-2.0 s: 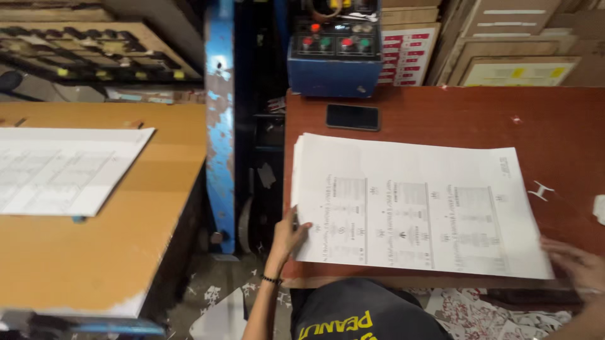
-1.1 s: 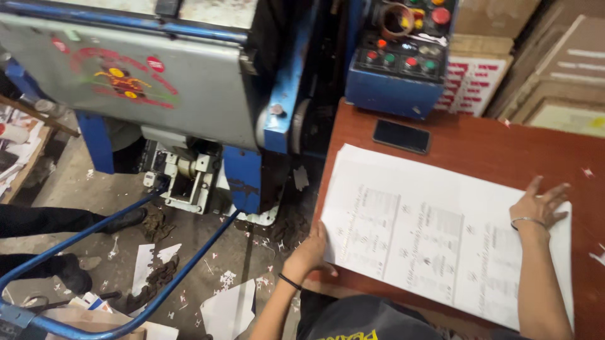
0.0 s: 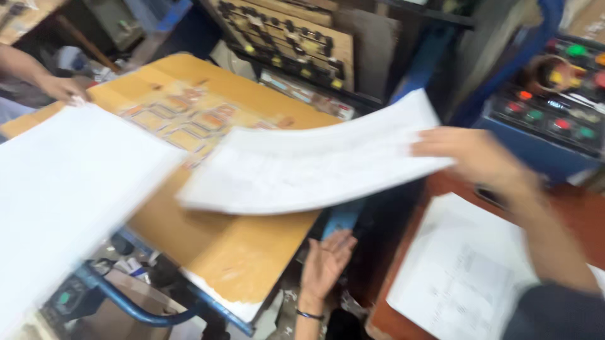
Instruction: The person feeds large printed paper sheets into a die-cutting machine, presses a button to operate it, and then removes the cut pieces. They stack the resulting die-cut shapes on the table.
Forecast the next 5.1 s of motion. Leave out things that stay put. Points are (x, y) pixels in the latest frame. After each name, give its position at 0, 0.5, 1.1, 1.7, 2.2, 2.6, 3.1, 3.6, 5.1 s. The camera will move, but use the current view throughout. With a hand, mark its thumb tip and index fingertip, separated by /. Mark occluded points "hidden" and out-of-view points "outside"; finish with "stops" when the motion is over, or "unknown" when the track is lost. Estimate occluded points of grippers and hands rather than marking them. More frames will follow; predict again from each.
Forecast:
large white printed sheet: (317, 168) (578, 309) (572, 321) (542, 302) (542, 302) (542, 302) hidden hidden hidden
large white printed sheet: (61, 194) (61, 194) hidden hidden (230, 86) (482, 231) (577, 306) (590, 313) outside
large white printed sheet: hidden hidden hidden hidden hidden (206, 152) (206, 152) hidden (499, 228)
left hand: (315, 240)/(337, 231) (425, 268)/(417, 249) (405, 296)/(414, 257) (409, 292)/(389, 243) (378, 273)/(368, 251) (324, 238)/(346, 229) (428, 256)/(411, 220) (409, 286)/(414, 250) (329, 232)/(355, 221)
right hand: (444, 167)/(418, 155) outside outside (600, 144)/(592, 141) (290, 122)/(274, 117) (581, 240)/(560, 218) outside outside outside

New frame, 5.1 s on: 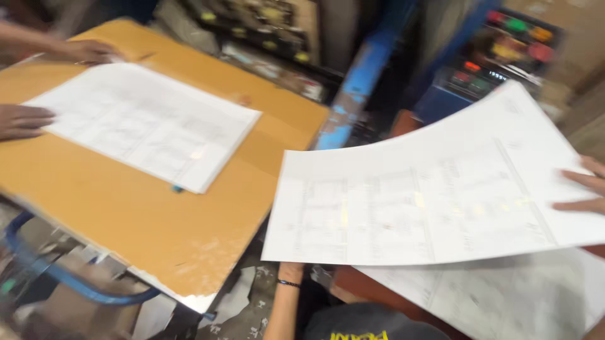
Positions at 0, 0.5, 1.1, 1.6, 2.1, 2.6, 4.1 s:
large white printed sheet: (430, 198) (504, 253) (499, 264) (467, 247) (467, 247) (467, 247) hidden
large white printed sheet: (144, 123) (144, 123) hidden hidden (150, 89) (503, 230) (460, 230)
left hand: (279, 218)/(304, 204) (384, 229)/(369, 198) (366, 256)/(370, 226) (349, 243)/(338, 214) (312, 227)/(323, 214) (344, 206)/(356, 198) (363, 238)/(354, 215)
right hand: (543, 199)/(533, 179) outside outside (497, 93)/(490, 90) (239, 121)/(223, 122) outside (463, 40)/(458, 33)

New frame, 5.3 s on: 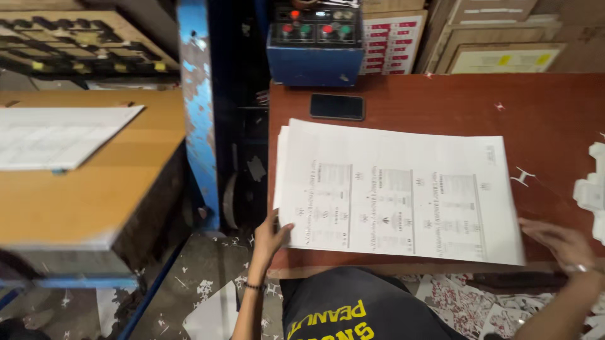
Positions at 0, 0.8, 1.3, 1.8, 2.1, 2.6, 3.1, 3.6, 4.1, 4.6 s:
large white printed sheet: (399, 192) (400, 198) (342, 191) (342, 191) (342, 191) hidden hidden hidden hidden hidden
large white printed sheet: (47, 137) hidden hidden (56, 171) (351, 159) (399, 197) (391, 205) (409, 200) (347, 168) (347, 168)
left hand: (294, 229)/(280, 209) (292, 248)/(282, 213) (262, 227)/(257, 211) (211, 226)/(227, 210) (204, 229)/(240, 210) (307, 211)/(300, 196) (306, 211)/(302, 197) (307, 210)/(292, 194) (321, 216)/(304, 198) (315, 205)/(301, 194)
right hand: (541, 228)/(545, 208) (468, 145)/(482, 117) (253, 45)/(249, 36) (176, 145)/(162, 150) unknown

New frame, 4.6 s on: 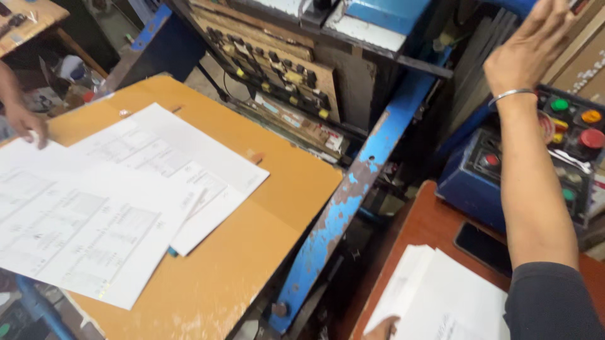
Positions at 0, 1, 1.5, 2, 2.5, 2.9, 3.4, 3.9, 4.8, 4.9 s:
large white printed sheet: (458, 307) outside outside outside outside outside outside outside outside outside
left hand: outside/(397, 321) outside/(439, 313) outside outside outside outside outside outside outside outside
right hand: (512, 54)/(548, 9) (454, 280)/(460, 263) (463, 285)/(463, 269) (529, 314)/(529, 308) outside outside outside outside outside outside

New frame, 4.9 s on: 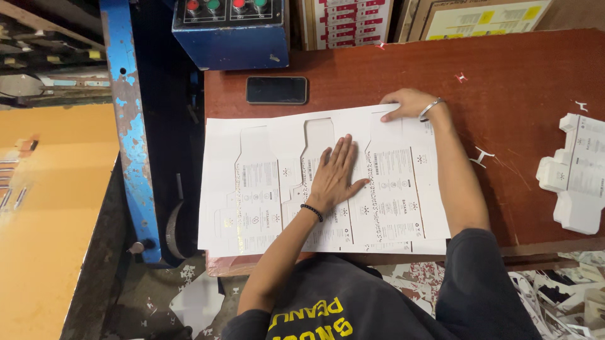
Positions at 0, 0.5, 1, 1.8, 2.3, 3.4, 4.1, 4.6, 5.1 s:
left hand: (369, 180)/(353, 143) (375, 182)/(374, 153) stops
right hand: (387, 121)/(387, 110) (417, 102)/(419, 101) (432, 136)/(427, 133) (440, 172)/(441, 170) (437, 202)/(451, 188) (428, 236)/(428, 229) (365, 237)/(363, 231) (373, 239)/(370, 234) (361, 240)/(364, 229)

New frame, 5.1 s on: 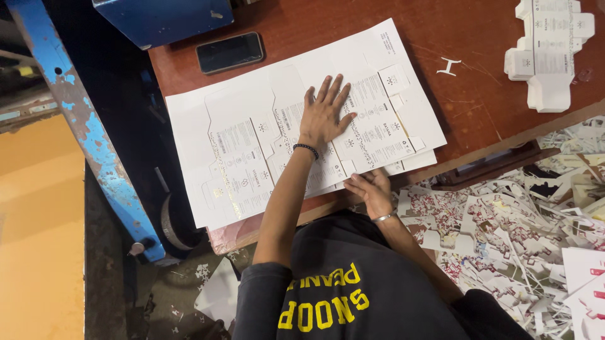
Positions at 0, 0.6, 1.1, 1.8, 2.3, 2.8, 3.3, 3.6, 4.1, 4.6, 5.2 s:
large white printed sheet: (302, 126) (305, 122) (301, 119) (296, 116) (297, 125) (292, 133) (306, 126) (302, 126) (297, 126) (297, 122) (304, 119)
left hand: (355, 114)/(347, 85) (349, 116)/(340, 93) (324, 152)/(317, 122) (319, 149)/(314, 118) (252, 166)/(213, 140) (216, 222)/(204, 192) (203, 214)/(183, 184) (204, 215)/(183, 189) (202, 217)/(175, 209) (202, 199)/(201, 195) (202, 202)/(205, 194)
right hand: (356, 176)/(357, 166) (336, 184)/(332, 182) (326, 190)/(319, 176) (296, 190)/(292, 192) (300, 154)/(298, 126) unknown

